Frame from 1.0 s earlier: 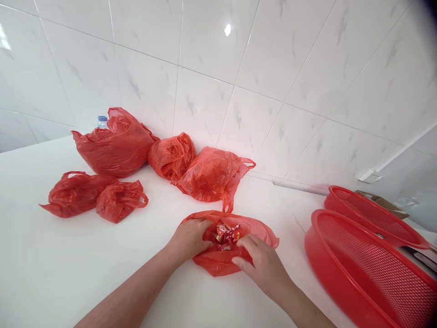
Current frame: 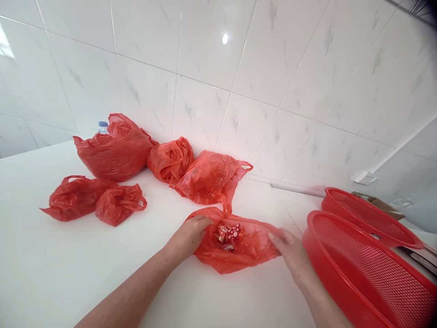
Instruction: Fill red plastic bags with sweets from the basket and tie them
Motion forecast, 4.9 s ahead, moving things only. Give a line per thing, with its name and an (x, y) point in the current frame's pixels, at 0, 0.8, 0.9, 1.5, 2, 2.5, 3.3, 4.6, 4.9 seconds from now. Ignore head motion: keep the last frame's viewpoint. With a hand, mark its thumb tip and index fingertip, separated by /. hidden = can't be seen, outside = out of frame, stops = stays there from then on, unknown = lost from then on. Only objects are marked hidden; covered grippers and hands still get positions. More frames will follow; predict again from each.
red plastic bag: (234, 241) (245, 238) (245, 236) (240, 232) (233, 233) (230, 236) (226, 246) (222, 255) (219, 260)
left hand: (204, 230)/(217, 227) (197, 236)/(204, 238) (198, 230)/(204, 232) (198, 212)/(187, 216) (198, 207)/(192, 214) (202, 210)/(203, 209) (193, 208)/(185, 215) (211, 217)/(200, 228) (212, 217)/(207, 223)
right hand: (269, 232)/(268, 235) (294, 216)/(294, 217) (294, 216)/(296, 216) (297, 208)/(299, 199) (279, 222)/(282, 206) (247, 210)/(244, 207) (235, 226)/(234, 234) (232, 224)/(223, 224) (215, 240)/(211, 217)

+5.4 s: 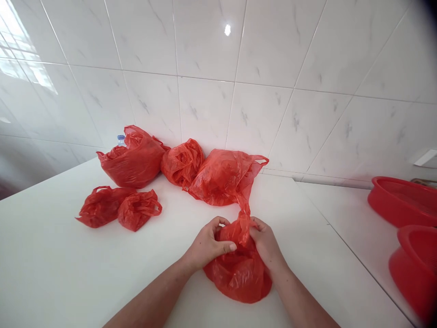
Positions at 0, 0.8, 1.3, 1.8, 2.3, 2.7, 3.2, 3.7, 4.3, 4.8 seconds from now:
red plastic bag: (238, 266) (237, 266) (242, 269) (235, 268) (237, 268) (240, 266) (241, 261) (248, 240) (245, 240) (236, 244)
left hand: (235, 244)/(231, 229) (229, 229)/(224, 233) (242, 258)/(241, 222) (228, 232)/(224, 237) (228, 234)/(230, 236) (233, 240)/(229, 243) (231, 240)/(229, 243) (226, 234)/(216, 244) (238, 266)/(233, 215) (233, 261)/(239, 224)
right hand: (245, 228)/(244, 228) (226, 245)/(227, 239) (237, 229)/(236, 231) (241, 229)/(230, 227) (237, 241)/(242, 236) (246, 236)/(240, 229) (251, 222)/(246, 216) (269, 217)/(270, 212) (263, 223)/(255, 215) (234, 253)/(229, 226)

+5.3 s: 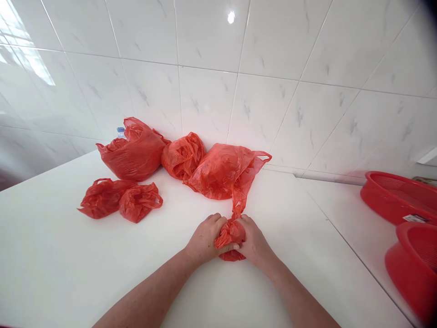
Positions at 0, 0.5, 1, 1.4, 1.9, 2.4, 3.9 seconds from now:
red plastic bag: (231, 240) (230, 241) (198, 204) (148, 178) (136, 183) stops
left hand: (238, 247)/(226, 236) (233, 238)/(226, 243) (193, 197)/(192, 204) (143, 176)/(138, 178) (153, 203)/(149, 192) (216, 204)/(216, 184) (218, 190)/(223, 176)
right hand: (237, 242)/(236, 237) (231, 237)/(232, 241) (230, 231)/(232, 215) (230, 233)/(227, 223) (230, 233)/(226, 227) (239, 217)/(240, 209) (231, 188)/(226, 186)

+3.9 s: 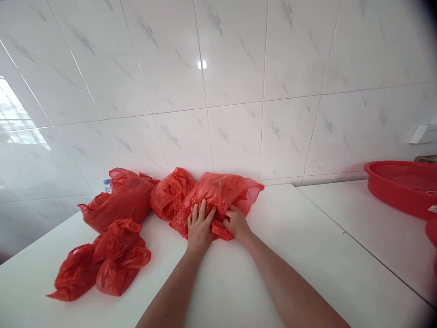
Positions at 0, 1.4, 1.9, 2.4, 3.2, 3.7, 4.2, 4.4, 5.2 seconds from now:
red plastic bag: hidden (283, 231) (280, 238) (276, 221) (252, 259) (258, 249) (252, 257) (253, 258) (248, 255)
left hand: (213, 226)/(215, 208) (206, 219)/(202, 202) (238, 261)/(243, 245) (230, 234)/(228, 220) (261, 300)/(267, 283) (233, 266)/(234, 267) (226, 254)/(234, 271) (217, 249)/(227, 257) (212, 245)/(225, 249)
right hand: (228, 220)/(221, 219) (352, 239)/(344, 231) (304, 239)/(305, 224) (295, 244)/(297, 246) (273, 275)/(269, 273) (295, 256)/(281, 242) (275, 266)/(262, 245) (263, 286)/(246, 275) (267, 266)/(259, 251)

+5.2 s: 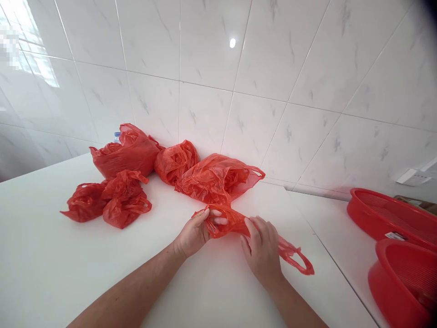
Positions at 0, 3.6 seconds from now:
red plastic bag: (236, 223) (229, 247)
left hand: (208, 209)/(219, 215) (212, 239)/(216, 221)
right hand: (248, 235)/(246, 222) (255, 226)/(253, 235)

